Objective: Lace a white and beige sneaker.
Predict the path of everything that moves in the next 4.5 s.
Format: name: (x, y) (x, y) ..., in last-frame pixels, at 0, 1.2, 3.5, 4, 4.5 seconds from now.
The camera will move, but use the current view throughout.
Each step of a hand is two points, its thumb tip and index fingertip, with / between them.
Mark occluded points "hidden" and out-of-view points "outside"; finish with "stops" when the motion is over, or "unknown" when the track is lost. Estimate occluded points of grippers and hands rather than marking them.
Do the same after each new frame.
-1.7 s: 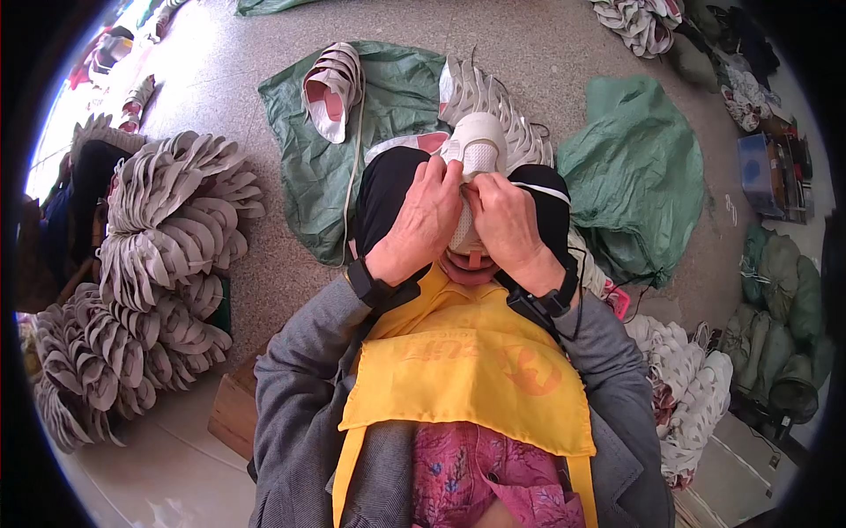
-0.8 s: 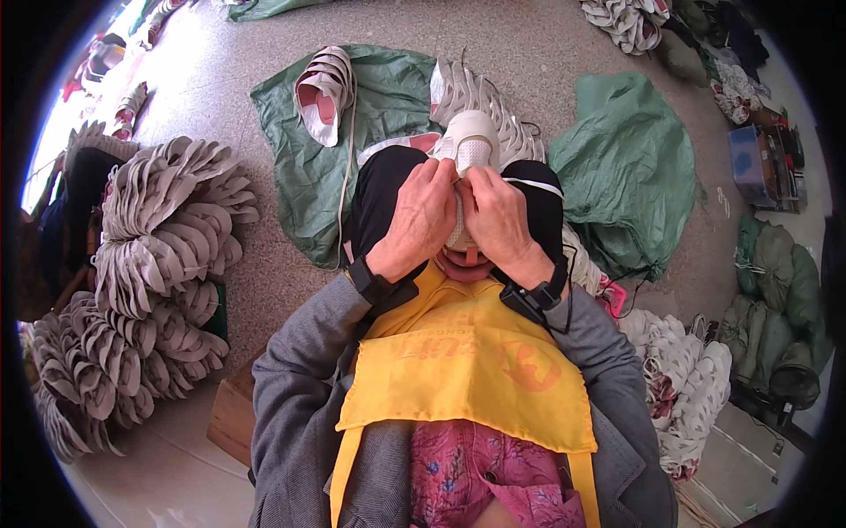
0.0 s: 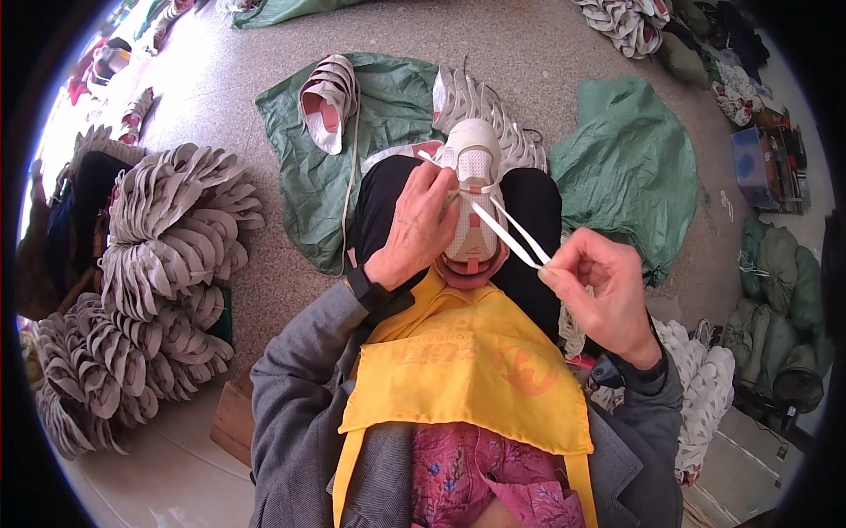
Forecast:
white flat shoelace: (486, 211) (493, 169) (516, 178) (509, 171) (537, 214)
left hand: (452, 199)/(455, 180) (488, 166)/(484, 178) (492, 185)/(497, 180) (472, 185)/(467, 174) (453, 233)/(438, 218)
right hand: (550, 269)/(562, 274) (518, 132)/(504, 131) unknown

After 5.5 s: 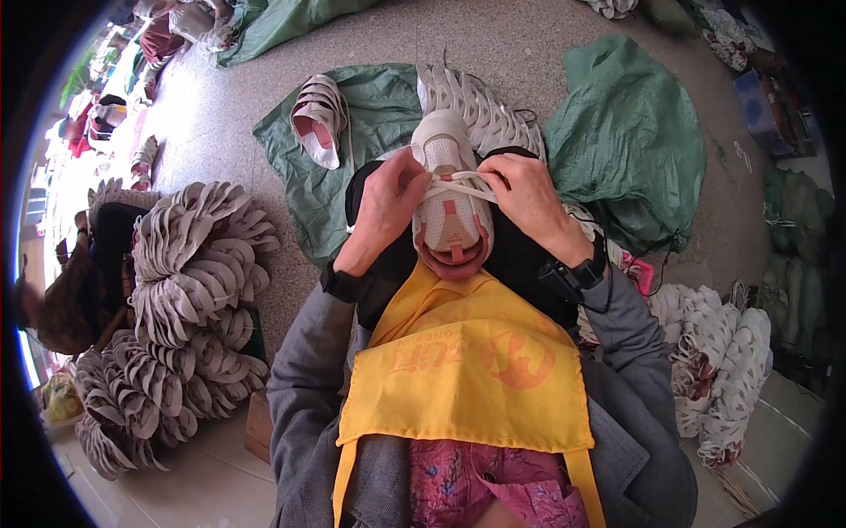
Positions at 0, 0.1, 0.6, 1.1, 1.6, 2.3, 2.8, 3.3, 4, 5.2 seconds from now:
left hand: (424, 177)/(418, 177) (429, 177)/(423, 174) (429, 180)/(422, 172) (438, 180)/(430, 172) (435, 179)/(423, 177) (425, 173)/(419, 183) (421, 173)/(414, 184) (426, 174)/(416, 182) (437, 197)/(422, 180) (390, 229)/(378, 224)
right hand: (484, 173)/(485, 164) (484, 171)/(484, 164) (489, 161)/(481, 157) (482, 163)/(477, 163) (478, 157)/(472, 159) (468, 147)/(459, 156) (465, 147)/(460, 157) (464, 140)/(465, 151) (500, 209)/(508, 213) (468, 204)/(484, 197)

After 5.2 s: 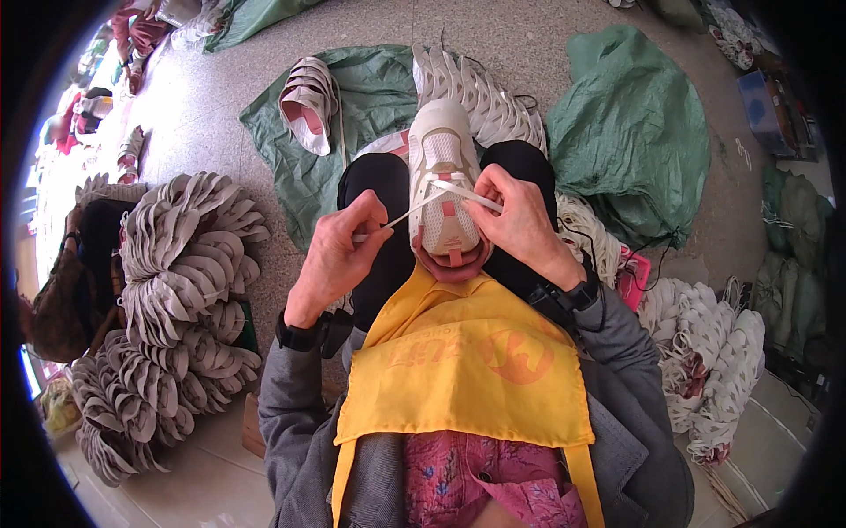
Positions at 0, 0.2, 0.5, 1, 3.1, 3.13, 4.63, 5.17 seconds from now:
left hand: (384, 229)/(371, 225) (388, 223)/(376, 218) (379, 218)/(366, 213) (296, 230)/(286, 230) (156, 227)/(156, 231) (145, 223)/(145, 227) (409, 196)/(403, 200) (412, 186)/(404, 189)
right hand: (468, 201)/(485, 194) (472, 206)/(483, 194) (490, 200)/(488, 188) (594, 201)/(591, 192) (683, 206)/(680, 206) (686, 200)/(682, 200) (484, 176)/(476, 162) (478, 184)/(477, 174)

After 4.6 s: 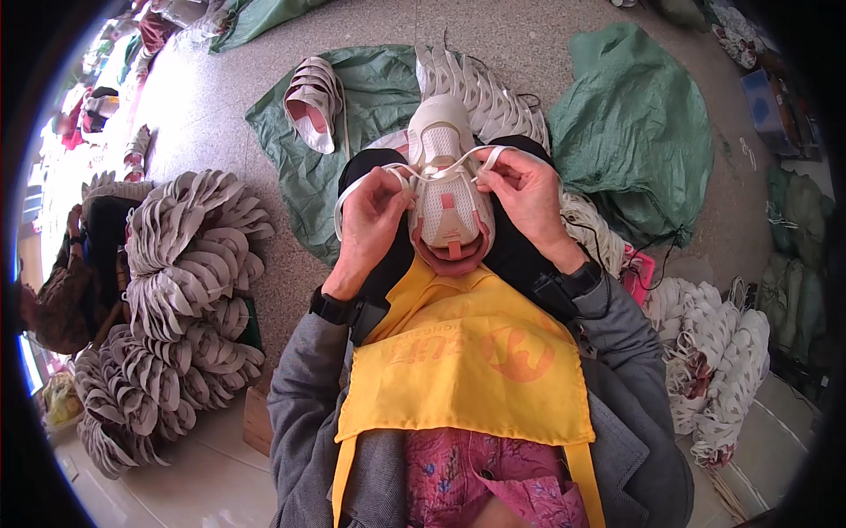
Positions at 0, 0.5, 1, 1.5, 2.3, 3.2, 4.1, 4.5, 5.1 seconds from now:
left hand: (409, 191)/(403, 194) (412, 180)/(404, 183) (414, 178)/(405, 182) (419, 181)/(408, 184) (419, 188)/(410, 183) (427, 205)/(416, 180) (425, 196)/(420, 180) stops
right hand: (483, 171)/(476, 157) (477, 179)/(476, 168) (477, 180)/(477, 170) (477, 178)/(480, 169) (474, 197)/(481, 176) (479, 200)/(474, 186) (453, 215)/(451, 205) (436, 188)/(439, 181) (435, 183)/(437, 182)

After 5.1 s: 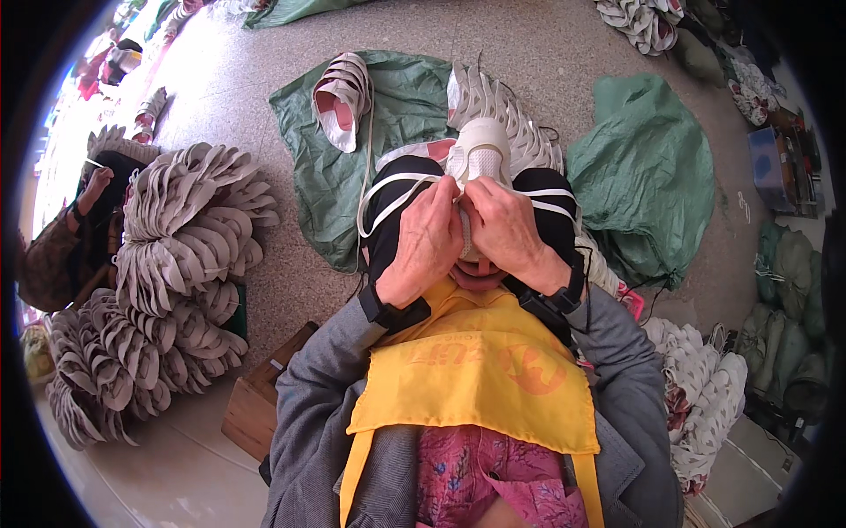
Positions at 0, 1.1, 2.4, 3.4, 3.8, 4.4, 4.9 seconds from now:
white flat shoelace: (465, 189) (491, 188) (478, 200) stops
left hand: (451, 208)/(453, 194) (488, 215)/(489, 202) (269, 206)/(269, 214) (454, 192)/(453, 203) (460, 212)/(456, 199) (460, 212)/(445, 207) (418, 213)/(399, 206)
right hand: (469, 201)/(471, 200) (499, 174)/(501, 183) (662, 240)/(656, 245) (521, 225)/(527, 232) (576, 240)/(581, 246) (510, 208)/(510, 194) (504, 213)/(510, 198)

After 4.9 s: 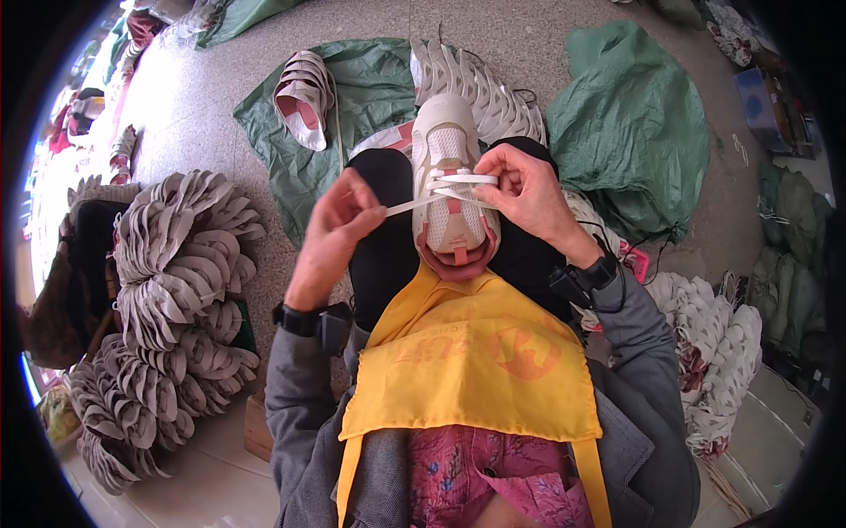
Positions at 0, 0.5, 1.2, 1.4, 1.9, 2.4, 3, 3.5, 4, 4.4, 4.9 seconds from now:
left hand: (384, 210)/(362, 206) (371, 226)/(358, 222) (375, 213)/(357, 211) (377, 217)/(360, 217) (378, 225)/(368, 221) (326, 225)/(317, 222) (198, 240)/(198, 245) (180, 252)/(180, 255) (184, 251)/(180, 250) (144, 214)/(144, 215) (396, 257)/(385, 259)
right hand: (478, 191)/(483, 175) (489, 204)/(494, 193) (504, 205)/(510, 205) (506, 205)/(511, 202) (534, 207)/(540, 207) (597, 212)/(599, 207) (674, 212)/(674, 208) (675, 206)/(673, 200) (658, 210)/(657, 213) (672, 160)/(666, 157) (503, 207)/(499, 205)

